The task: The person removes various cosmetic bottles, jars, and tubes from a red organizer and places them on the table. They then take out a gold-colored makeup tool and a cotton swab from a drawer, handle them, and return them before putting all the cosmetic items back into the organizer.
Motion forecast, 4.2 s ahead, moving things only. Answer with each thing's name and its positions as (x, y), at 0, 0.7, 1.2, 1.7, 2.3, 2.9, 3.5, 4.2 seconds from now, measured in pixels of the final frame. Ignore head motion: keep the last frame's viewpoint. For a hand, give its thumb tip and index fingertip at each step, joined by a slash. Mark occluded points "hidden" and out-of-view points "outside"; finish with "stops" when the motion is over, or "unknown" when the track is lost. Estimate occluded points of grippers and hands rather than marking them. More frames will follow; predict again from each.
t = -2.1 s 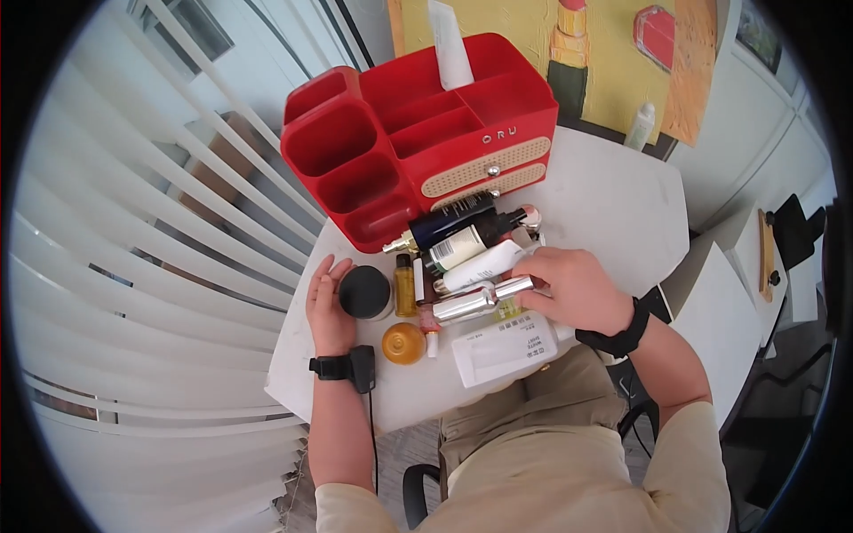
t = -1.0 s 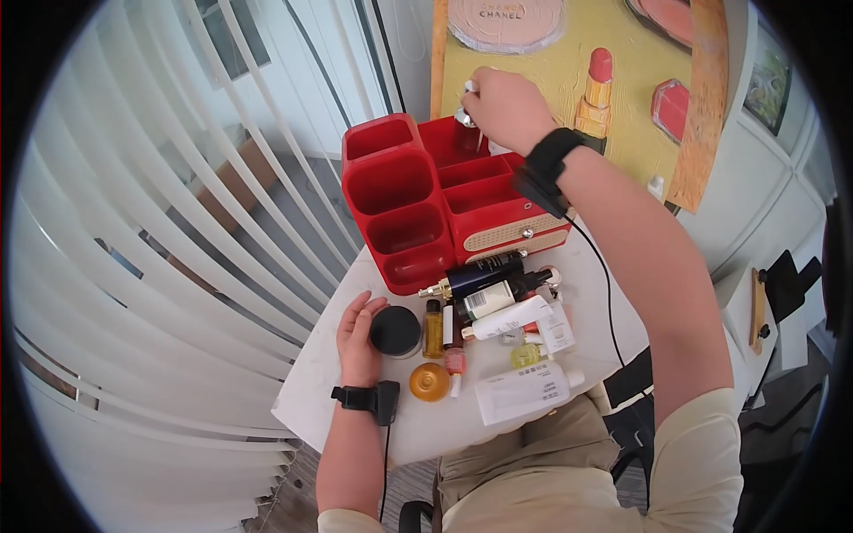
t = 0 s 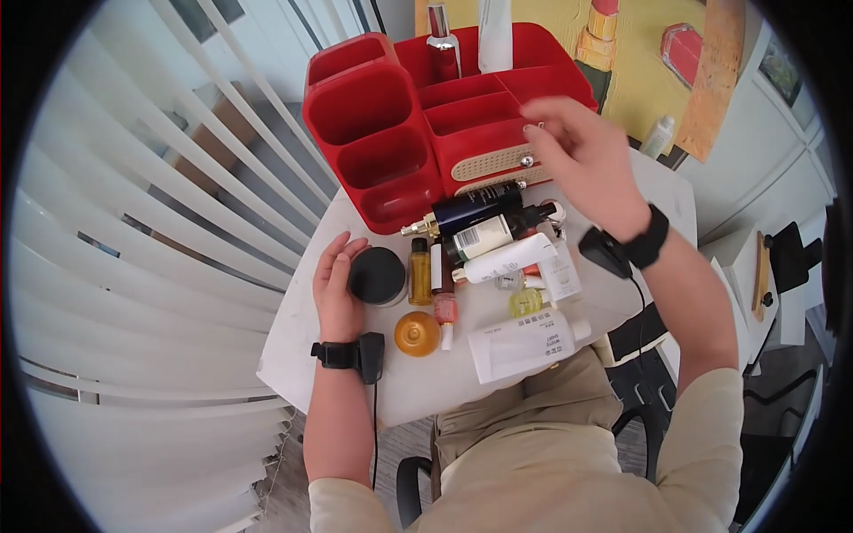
dark spray bottle with white label: (489, 233) (489, 233) (504, 232) (508, 223) (471, 212) (437, 39) (418, 43) (428, 51)
left hand: (344, 253)/(348, 234) (372, 246)/(361, 215) (549, 203)/(551, 175) (551, 212)/(555, 198) (503, 172)/(508, 147) outside outside (386, 30)/(379, 8)
right hand: (534, 134)/(531, 121) (596, 172)/(584, 169) (592, 172)/(582, 167) stops

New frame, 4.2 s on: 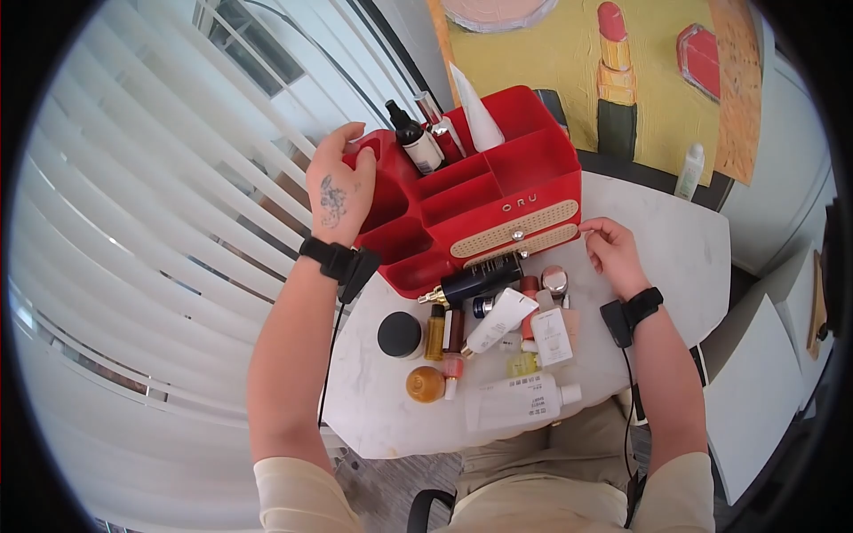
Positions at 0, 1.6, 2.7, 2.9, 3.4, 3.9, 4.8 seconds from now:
navy bottle with gold pump: (476, 280) (476, 280) (475, 278) (472, 276) (435, 212) (441, 141) (472, 120)
left hand: (362, 149)/(357, 127) (473, 261)/(487, 236) (426, 294)/(427, 280) (418, 292)/(420, 273) (372, 256)/(367, 232) (394, 147)/(385, 141) (448, 93)/(444, 82)

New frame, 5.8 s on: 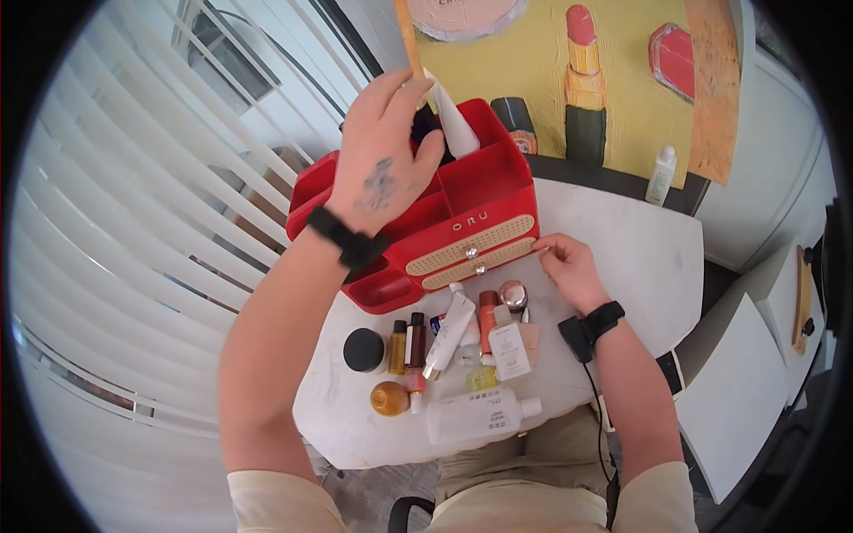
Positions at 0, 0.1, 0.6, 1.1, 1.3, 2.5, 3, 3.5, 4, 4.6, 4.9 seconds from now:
clear rectangular bottle with white label: (509, 349) (509, 349) (509, 349) (509, 349) (509, 349) (380, 178) (373, 178) (380, 173) stops
white tube with gold cap: (449, 334) (449, 334) (449, 334) (449, 334) (449, 334) (449, 334) (449, 334) (449, 334) (447, 334) (385, 166) (394, 141)
left hand: (423, 134)/(427, 85) (404, 185)/(406, 137) (294, 326)/(296, 315) (313, 334)/(318, 325) (316, 333)/(320, 324) (320, 335)/(324, 326) stops
right hand: (542, 254)/(535, 250) (545, 254)/(536, 249) (547, 255)/(539, 252) (540, 260)/(535, 260) (520, 294)/(530, 298) (373, 138)/(404, 139) (356, 159)/(384, 153) (429, 254)/(435, 242) (460, 313)/(481, 309) (398, 137)/(411, 143) (398, 112)/(409, 114)

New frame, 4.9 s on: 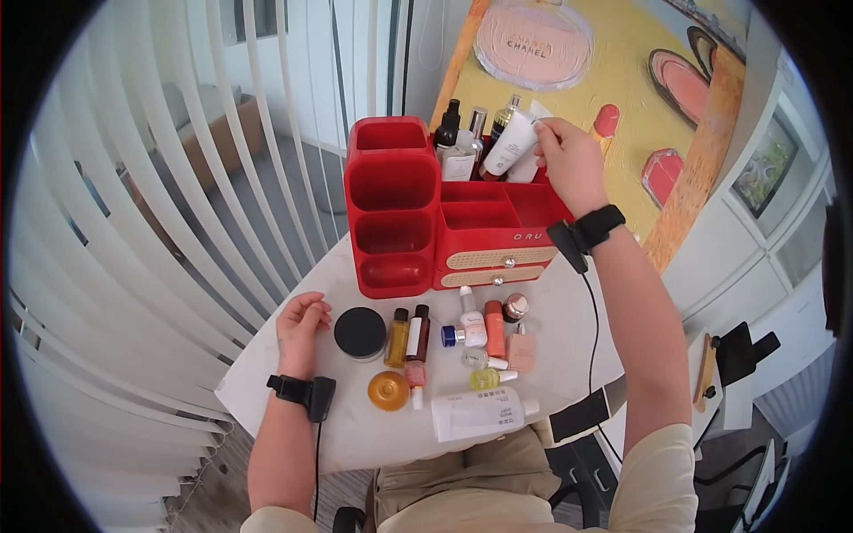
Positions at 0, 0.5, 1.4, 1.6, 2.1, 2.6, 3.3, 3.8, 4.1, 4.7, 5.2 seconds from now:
yellow nail polish bottle: (489, 378) (489, 378) (489, 378) (489, 378) (489, 378) (490, 379) (489, 378) (524, 241) (466, 186) (456, 187) (456, 187)
small blue jar with silver lid: (452, 336) (452, 336) (452, 336) (452, 336) (452, 336) (452, 336) (452, 336) (452, 336) (452, 336) (452, 336) (454, 360)
right hand: (539, 129)/(534, 133) (527, 141)/(521, 137) (515, 435)/(516, 385) (515, 431)/(518, 383) (516, 431)/(517, 386) (528, 389)/(526, 370) (517, 379)/(516, 371) (544, 247)/(540, 238) (482, 176)/(484, 166) (493, 309)/(489, 291) (477, 364)/(465, 347)

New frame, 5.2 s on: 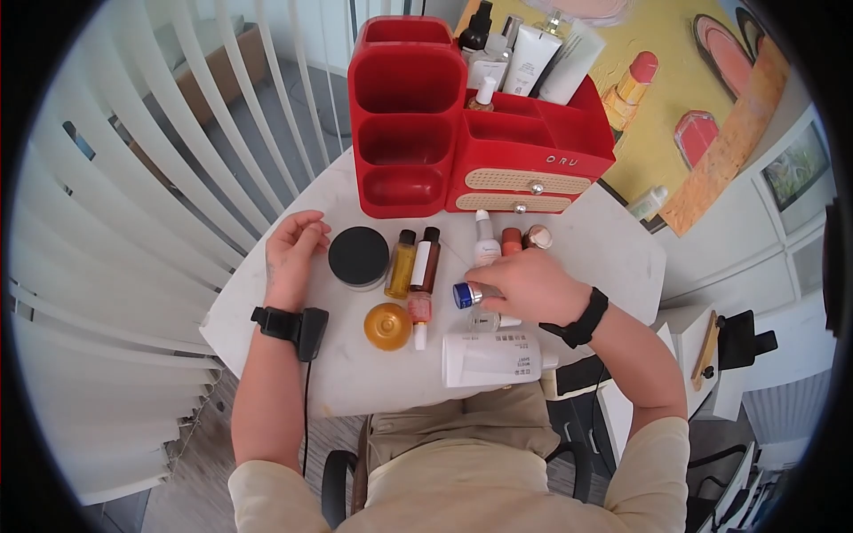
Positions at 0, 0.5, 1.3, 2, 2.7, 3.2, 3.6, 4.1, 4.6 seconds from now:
small blue jar with silver lid: (467, 294) (487, 263) (485, 189) (481, 129) stops
clear nail polish bottle: (492, 320) (492, 320) (492, 320) (514, 315) (527, 108) (523, 100) (506, 97) (499, 99) (499, 99)
peach foundation bottle: (540, 290) (540, 290) (540, 290) (539, 291) (545, 284) (559, 279) (577, 275) (659, 151) (609, 140)
left hand: (314, 226)/(323, 216) (316, 227)/(323, 217) (461, 313)/(478, 292) (514, 326)/(523, 309) (545, 100)/(546, 80) (541, 92)/(542, 75) (519, 97)/(522, 81) (539, 185)/(562, 170) (452, 279)/(469, 259)
right hand: (491, 301)/(480, 281) (505, 277)/(505, 257) (503, 131)/(514, 129) (559, 267)/(566, 268) (562, 264)/(565, 272) (579, 255)/(574, 266) (603, 258)/(596, 260) (690, 149)/(678, 142) (626, 130)/(624, 128)

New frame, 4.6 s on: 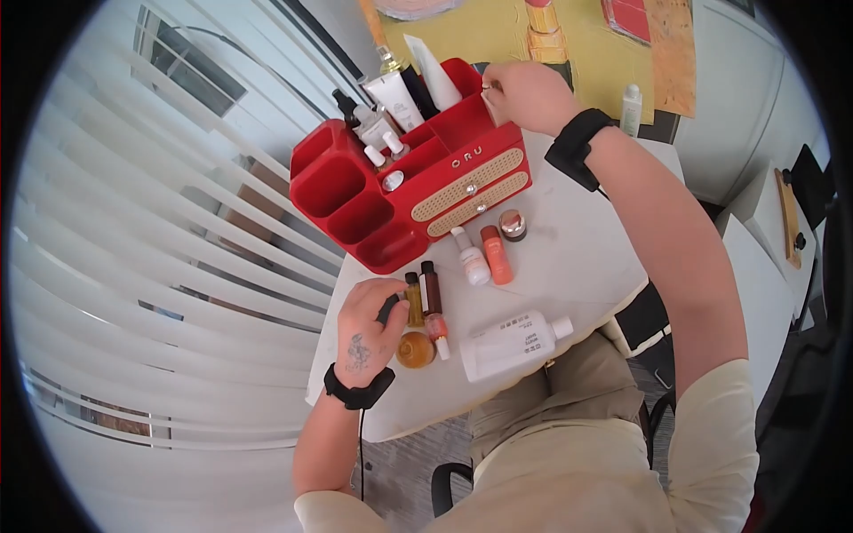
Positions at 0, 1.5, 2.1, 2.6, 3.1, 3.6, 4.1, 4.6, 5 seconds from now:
large white bottle: (510, 345) (513, 342) (574, 259) (459, 22) (448, 58) stops
pink nail polish bottle: (437, 332) hidden (469, 342) (475, 348) (473, 351) (472, 348) (423, 236) (415, 123) (422, 130)
left hand: (400, 304)/(401, 286) (443, 358)/(440, 342) (463, 351)/(461, 343) (471, 355)/(470, 346) (470, 357)/(470, 344) (472, 351)/(472, 343) (418, 242)/(418, 227) (404, 115)/(400, 114) (413, 129)/(410, 112)
right hand: (493, 89)/(498, 86) (562, 339)/(555, 323) (608, 234)/(604, 220) outside (445, 32)/(450, 22) (436, 39)/(440, 23) (572, 132)/(565, 121) (554, 152)/(543, 146) (549, 157)/(538, 152)

